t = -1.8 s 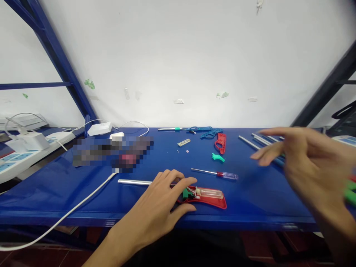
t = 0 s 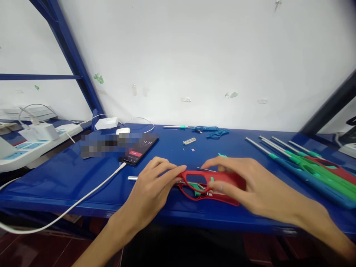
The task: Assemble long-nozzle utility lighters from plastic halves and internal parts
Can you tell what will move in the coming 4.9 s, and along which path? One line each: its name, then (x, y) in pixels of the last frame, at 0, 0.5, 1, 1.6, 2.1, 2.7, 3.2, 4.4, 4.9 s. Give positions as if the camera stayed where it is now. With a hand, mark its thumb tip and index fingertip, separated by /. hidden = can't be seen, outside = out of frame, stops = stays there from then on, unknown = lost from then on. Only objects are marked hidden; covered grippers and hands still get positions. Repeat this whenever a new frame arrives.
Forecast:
red lighter casing half: (213, 185) (212, 190) (210, 191) stops
left hand: (178, 175)/(188, 167) (178, 180)/(190, 174) (176, 184)/(186, 178) (176, 184)/(184, 182) (175, 182)/(181, 182) (175, 182)/(181, 184) (175, 183)/(181, 184) (176, 182)/(182, 183) (175, 182)/(180, 185)
right hand: (210, 183)/(201, 172) (217, 196)/(209, 181) (214, 199)/(206, 184) (214, 198)/(204, 183) (215, 198)/(203, 182) stops

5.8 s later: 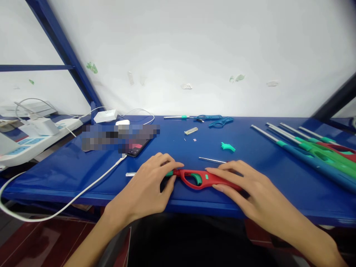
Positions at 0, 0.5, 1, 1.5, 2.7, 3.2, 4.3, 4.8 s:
left hand: (174, 175)/(186, 167) (170, 170)/(175, 175) (170, 170)/(175, 173) (172, 170)/(180, 170) (175, 175)/(179, 174) (177, 170)/(179, 175) (175, 170)/(181, 169) (175, 169)/(176, 175)
right hand: (217, 184)/(206, 172) (219, 183)/(207, 170) (219, 183)/(207, 169) (219, 182)/(207, 169) (220, 183)/(206, 170) (220, 185)/(207, 170) (224, 179)/(210, 169) (224, 179)/(211, 170)

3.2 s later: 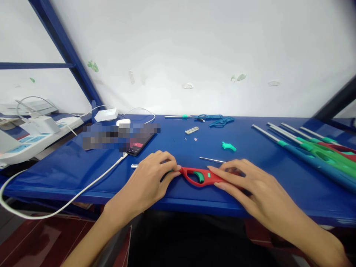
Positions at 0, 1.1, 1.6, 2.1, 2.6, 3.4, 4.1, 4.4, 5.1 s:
right hand: (221, 184)/(207, 170) (224, 179)/(211, 168) (225, 179)/(211, 169) (223, 178)/(212, 169) stops

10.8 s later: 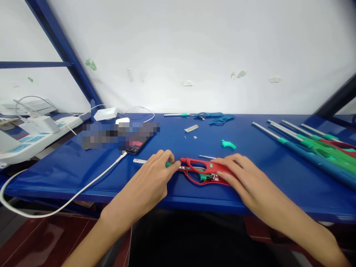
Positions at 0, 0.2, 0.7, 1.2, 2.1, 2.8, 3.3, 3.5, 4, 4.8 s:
red lighter casing half: (214, 168) (214, 168) (214, 169) (214, 170) (213, 175) stops
left hand: (158, 174)/(182, 170) (158, 173)/(182, 168) (172, 166)/(181, 166) stops
right hand: (220, 174)/(210, 163) (220, 173)/(210, 162) (220, 174)/(210, 164) (222, 174)/(212, 165) (221, 180)/(209, 168) (220, 183)/(210, 169) (218, 187)/(210, 170) (218, 184)/(211, 167) (220, 180)/(209, 164) (219, 181)/(211, 167)

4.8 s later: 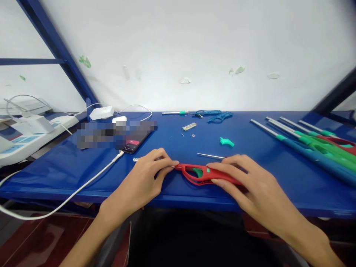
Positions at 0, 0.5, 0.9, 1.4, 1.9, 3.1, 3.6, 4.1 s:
left hand: (171, 165)/(181, 166) (172, 165)/(179, 169) (172, 165)/(180, 168) (173, 167)/(180, 169) (175, 169)/(181, 169) (176, 170)/(182, 171) (182, 169)/(183, 168) (181, 171)/(186, 172)
right hand: (217, 179)/(209, 166) (217, 180)/(208, 169) (218, 182)/(210, 170) (218, 182)/(211, 171) (218, 182)/(212, 170) (218, 181)/(214, 171) (219, 181)/(217, 171) (219, 180)/(217, 170)

